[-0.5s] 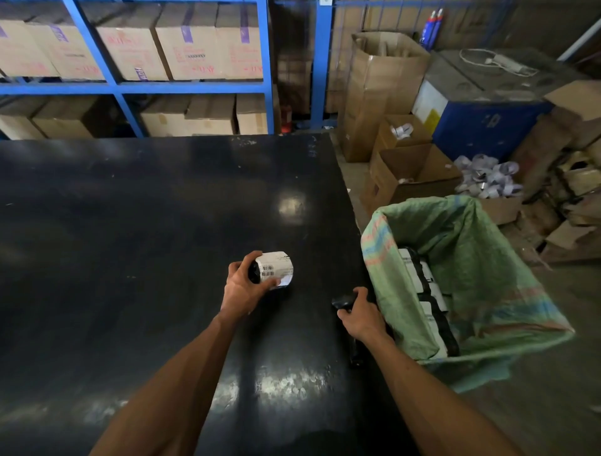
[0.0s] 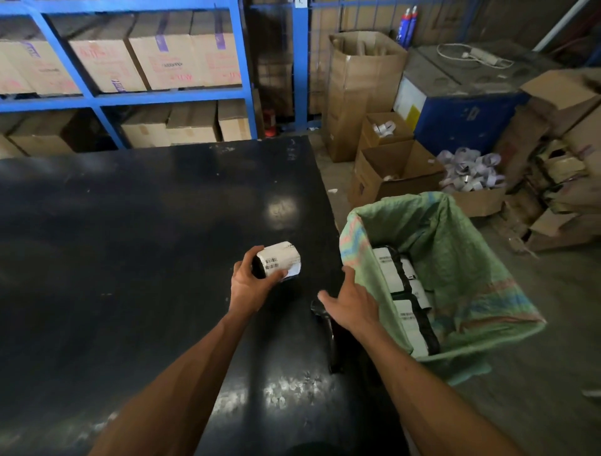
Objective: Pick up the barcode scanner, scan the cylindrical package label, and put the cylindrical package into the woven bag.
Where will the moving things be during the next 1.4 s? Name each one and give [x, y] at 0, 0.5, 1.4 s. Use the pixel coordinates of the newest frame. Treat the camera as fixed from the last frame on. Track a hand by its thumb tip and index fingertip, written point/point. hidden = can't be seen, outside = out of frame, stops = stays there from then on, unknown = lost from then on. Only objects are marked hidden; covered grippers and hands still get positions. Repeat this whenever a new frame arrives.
cylindrical package with white label: [278, 260] [399, 226] [429, 321]
left hand: [286, 274]/[267, 248] [398, 260]/[379, 222] [370, 244]/[354, 215]
right hand: [323, 290]/[345, 267] [399, 220]/[417, 216] [420, 326]/[429, 308]

